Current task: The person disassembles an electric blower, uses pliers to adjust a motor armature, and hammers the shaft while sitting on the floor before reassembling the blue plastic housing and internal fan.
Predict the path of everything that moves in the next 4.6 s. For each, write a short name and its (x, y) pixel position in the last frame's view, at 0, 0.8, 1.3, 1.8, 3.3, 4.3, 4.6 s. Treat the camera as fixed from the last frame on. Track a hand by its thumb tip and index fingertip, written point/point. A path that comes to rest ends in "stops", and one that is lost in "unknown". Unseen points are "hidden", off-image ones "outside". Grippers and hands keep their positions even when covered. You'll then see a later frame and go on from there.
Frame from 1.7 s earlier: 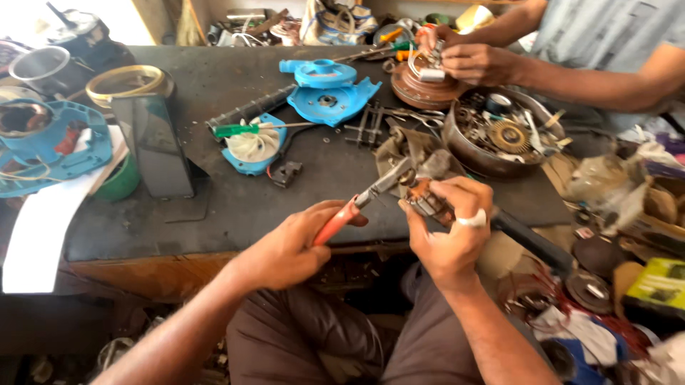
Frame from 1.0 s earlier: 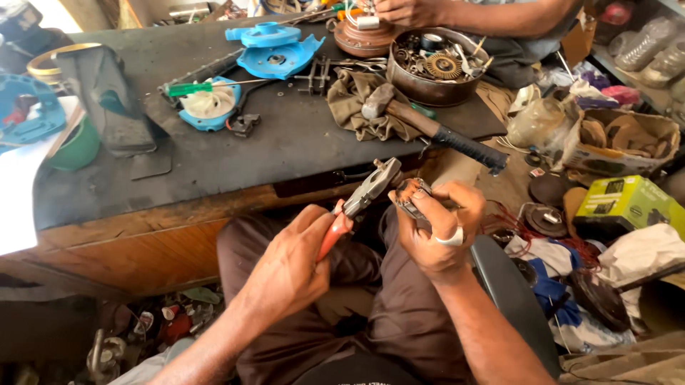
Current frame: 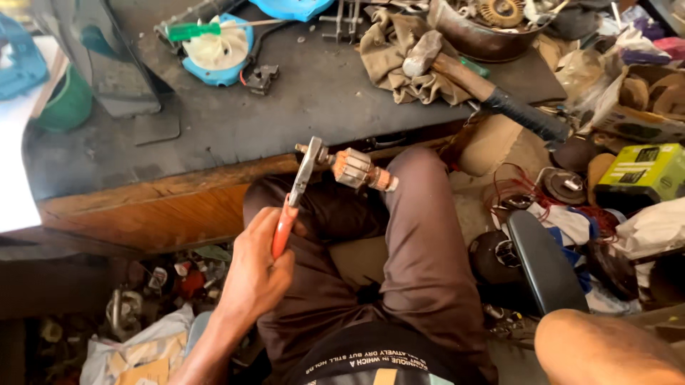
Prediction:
red-handled pliers: (293, 199) (329, 194) (345, 200) (397, 216) (448, 250) stops
copper-wound motor armature: (352, 168) (372, 173) (379, 185) (427, 215) (463, 258) (466, 260) (470, 262)
hammer with black-wrapped wooden handle: (485, 92) (485, 92) hidden hidden (473, 284) (463, 279) (464, 283)
left hand: (285, 250)/(297, 212) (321, 234)/(331, 213) (337, 231)/(344, 210) (379, 232)/(393, 218) (440, 251)/(445, 249) (442, 254)/(448, 250) (445, 253)/(453, 251)
right hand: (436, 156)/(448, 132) (426, 140)/(433, 136) unknown

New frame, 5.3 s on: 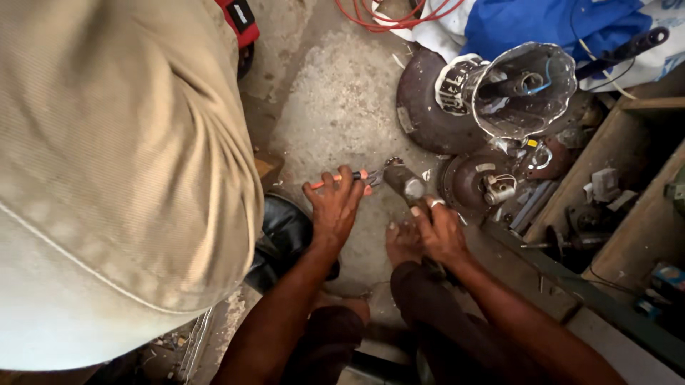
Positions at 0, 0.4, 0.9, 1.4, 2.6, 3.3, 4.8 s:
red-handled pliers: (359, 178) (361, 189) (357, 173) (359, 173) hidden (333, 245) (332, 189)
copper-wound motor armature: (393, 166) (392, 166) (391, 167) (397, 166) (429, 174) hidden (386, 153)
hammer with black-wrapped wooden handle: (428, 217) (425, 223) (420, 231) (441, 224) stops
left hand: (354, 192)/(355, 180) (362, 191)/(366, 175) (353, 193)/(354, 174) (347, 197)/(356, 174) (412, 191)/(404, 183) (342, 233)/(329, 206) (310, 242)/(317, 216)
right hand: (417, 214)/(425, 200) (416, 205)/(422, 199) (410, 228)/(413, 223) (412, 206)/(424, 175) (419, 186)/(428, 150) unknown

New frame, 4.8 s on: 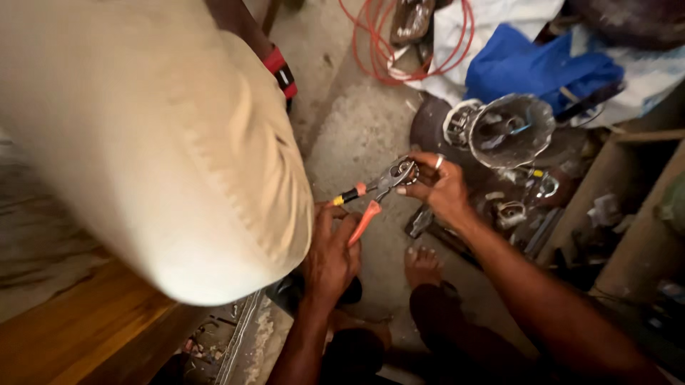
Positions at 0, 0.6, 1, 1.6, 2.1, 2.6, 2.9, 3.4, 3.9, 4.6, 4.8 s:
red-handled pliers: (368, 197) (363, 207) (362, 207) (363, 210) (360, 208) (366, 209) (367, 209) (368, 202) (372, 213) (366, 197) (363, 200)
copper-wound motor armature: (407, 172) (394, 191) (388, 190) (388, 194) (388, 189) (394, 193) (395, 192) (395, 190) stops
hammer with black-wrapped wooden handle: (452, 240) (452, 240) (451, 238) (439, 260) (427, 232) (436, 245) (433, 233) (439, 244) (431, 225) (429, 236) (429, 236)
left hand: (351, 236)/(358, 216) (351, 231)/(357, 214) (349, 231)/(356, 216) (356, 226)/(357, 223) (356, 227)/(357, 220) (364, 219)/(365, 209) (364, 223)/(364, 218) (368, 216)/(369, 206) (367, 234)/(369, 222) (358, 212)/(363, 202) (354, 223)/(359, 206)
right hand: (402, 191)/(403, 158) (392, 198)/(388, 179) (429, 216)/(435, 201) (426, 245)/(427, 234) (415, 220)/(419, 219) (421, 233)/(428, 225) (422, 220)/(426, 216) (430, 238)/(435, 243) (423, 219)/(427, 229) (418, 214)/(430, 192) (399, 199)/(407, 179)

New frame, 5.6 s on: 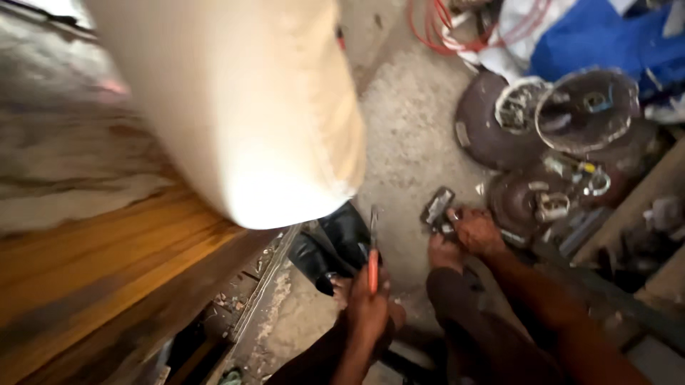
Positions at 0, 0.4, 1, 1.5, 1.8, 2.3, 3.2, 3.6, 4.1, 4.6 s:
red-handled pliers: (374, 255) (298, 366) hidden hidden hidden hidden hidden hidden hidden hidden
copper-wound motor armature: (455, 219) (448, 238) (411, 336) hidden hidden hidden hidden hidden hidden hidden
hammer with black-wrapped wooden handle: (476, 227) (460, 239) (485, 363) hidden hidden hidden hidden hidden hidden hidden
left hand: (382, 283)/(378, 266) (286, 366)/(293, 336) unknown
right hand: (456, 228)/(450, 212) (419, 220)/(412, 208) outside/(432, 328) unknown

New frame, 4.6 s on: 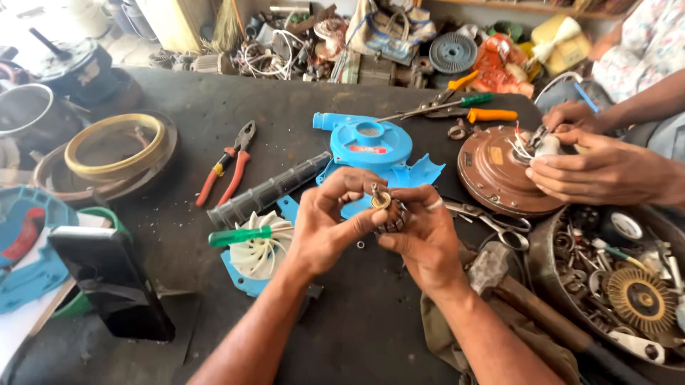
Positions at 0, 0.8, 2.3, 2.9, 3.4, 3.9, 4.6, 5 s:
copper-wound motor armature: (389, 212) (380, 197) (385, 199) (390, 188) (387, 188) (391, 189) (399, 192) (387, 201)
left hand: (381, 217)/(378, 193) (375, 188)/(370, 169) (368, 186)/(375, 173) (356, 171)/(374, 161) (358, 172)/(379, 166) (358, 174)/(379, 171) (364, 180)/(382, 177) (228, 98)/(223, 90)
right hand: (415, 199)/(391, 188) (413, 174)/(367, 182) (412, 190)/(377, 175) (415, 180)/(396, 166) (411, 179)/(393, 167) (419, 173)/(393, 173) (430, 173)/(389, 179) (384, 210)/(391, 161)

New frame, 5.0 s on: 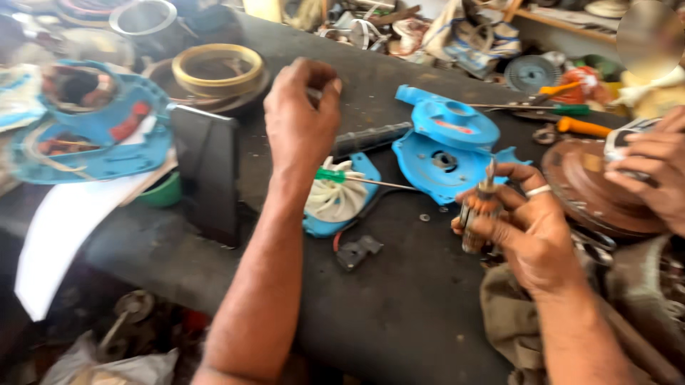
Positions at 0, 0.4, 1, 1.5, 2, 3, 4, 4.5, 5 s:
red-handled pliers: (320, 131) (320, 131) (329, 132) hidden outside (473, 359) hidden outside outside
copper-wound motor armature: (481, 213) (425, 244) (417, 239) (425, 242) (419, 243) (417, 258) (435, 290) outside outside
hammer with black-wrapped wooden handle: (632, 358) (632, 358) (632, 358) (632, 358) (632, 358) (632, 358) (617, 337) outside outside
left hand: (336, 84)/(333, 75) (320, 119)/(287, 112) (323, 124)/(307, 116) (344, 170)/(345, 147) (321, 296)/(324, 281) (309, 290)/(323, 256) (321, 319)/(342, 264) outside outside
right hand: (479, 222)/(490, 172) (421, 276)/(413, 219) (413, 268)/(410, 217) (425, 271)/(414, 223) (421, 277)/(409, 213) (420, 284)/(392, 234) (566, 304)/(570, 282) unknown

